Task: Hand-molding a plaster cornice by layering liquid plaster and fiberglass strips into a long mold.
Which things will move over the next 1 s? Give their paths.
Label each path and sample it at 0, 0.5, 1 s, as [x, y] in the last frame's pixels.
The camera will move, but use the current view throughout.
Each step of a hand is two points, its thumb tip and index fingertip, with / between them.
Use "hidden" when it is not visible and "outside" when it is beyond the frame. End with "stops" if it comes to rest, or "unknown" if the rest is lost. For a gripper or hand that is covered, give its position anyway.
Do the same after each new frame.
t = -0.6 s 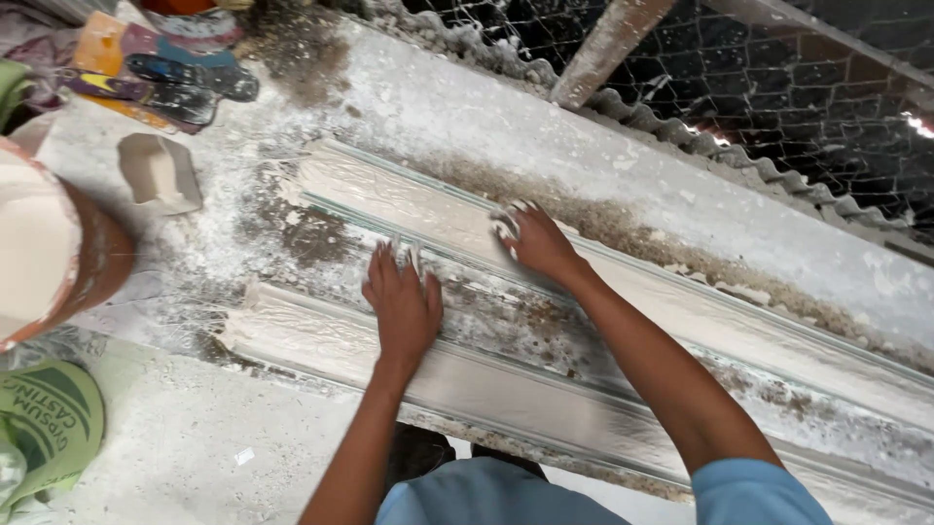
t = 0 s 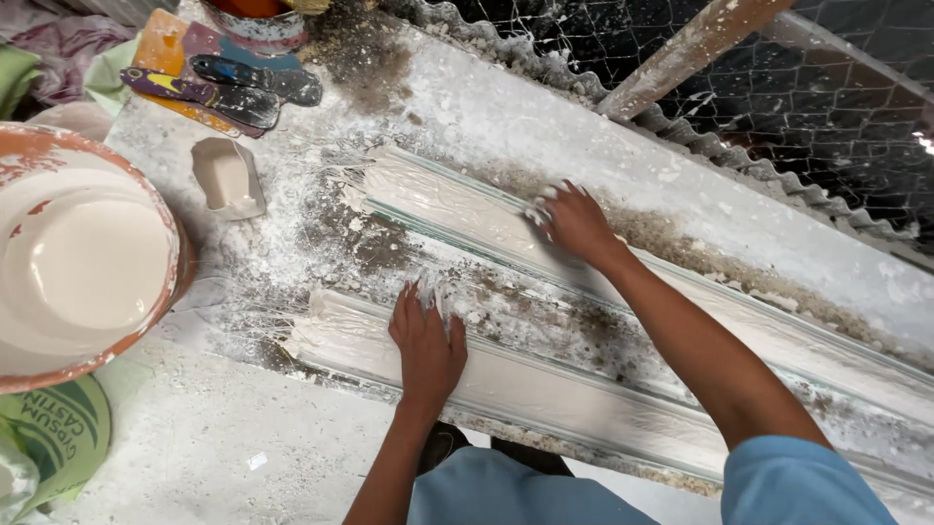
left hand: [456, 317]/[438, 294] [543, 285]/[538, 256] [614, 291]/[609, 256]
right hand: [541, 224]/[535, 204] [604, 293]/[619, 265] [658, 299]/[681, 279]

